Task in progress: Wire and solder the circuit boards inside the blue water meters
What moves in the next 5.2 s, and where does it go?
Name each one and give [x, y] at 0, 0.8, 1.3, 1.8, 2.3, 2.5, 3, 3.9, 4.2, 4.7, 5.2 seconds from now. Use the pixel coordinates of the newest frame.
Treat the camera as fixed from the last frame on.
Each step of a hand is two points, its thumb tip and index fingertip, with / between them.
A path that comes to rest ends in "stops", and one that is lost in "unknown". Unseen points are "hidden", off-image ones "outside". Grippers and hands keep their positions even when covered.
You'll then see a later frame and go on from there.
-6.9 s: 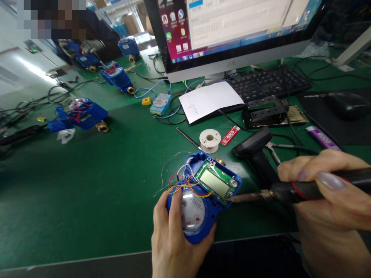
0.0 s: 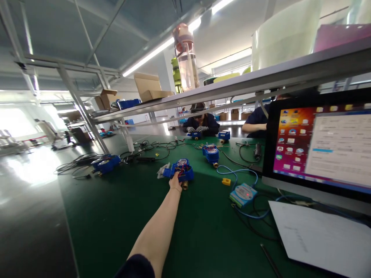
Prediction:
blue water meter with open flap and loose wires: [181, 171] outside outside outside outside outside outside outside outside outside outside
left hand: [177, 171]/[177, 172] outside outside outside outside outside outside outside outside outside outside

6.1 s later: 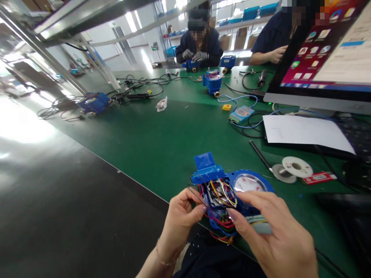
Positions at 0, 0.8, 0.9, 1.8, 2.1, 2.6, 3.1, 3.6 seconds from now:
blue water meter with open flap and loose wires: [229, 195] [230, 197] [230, 198] [234, 200] [235, 198] [235, 198] [234, 198] [233, 193]
left hand: [208, 206]/[201, 205] [209, 195]/[200, 199] [209, 196]/[200, 199] [238, 210]/[239, 208] [231, 203]/[236, 206] [224, 205]/[230, 204] [227, 205]/[236, 204] [231, 207]/[241, 206]
right hand: [236, 211]/[237, 199] [234, 220]/[226, 213] [235, 219]/[227, 214] [256, 215]/[250, 215] [258, 211]/[254, 215] [260, 200]/[256, 206] [259, 196]/[255, 206] [248, 221]/[242, 225]

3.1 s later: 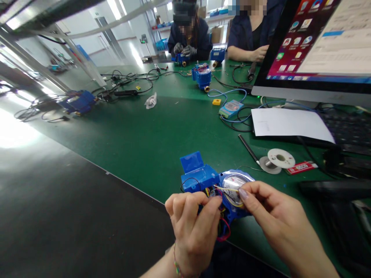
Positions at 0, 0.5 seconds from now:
right hand: [241, 189]/[238, 200] [230, 215]/[223, 220]

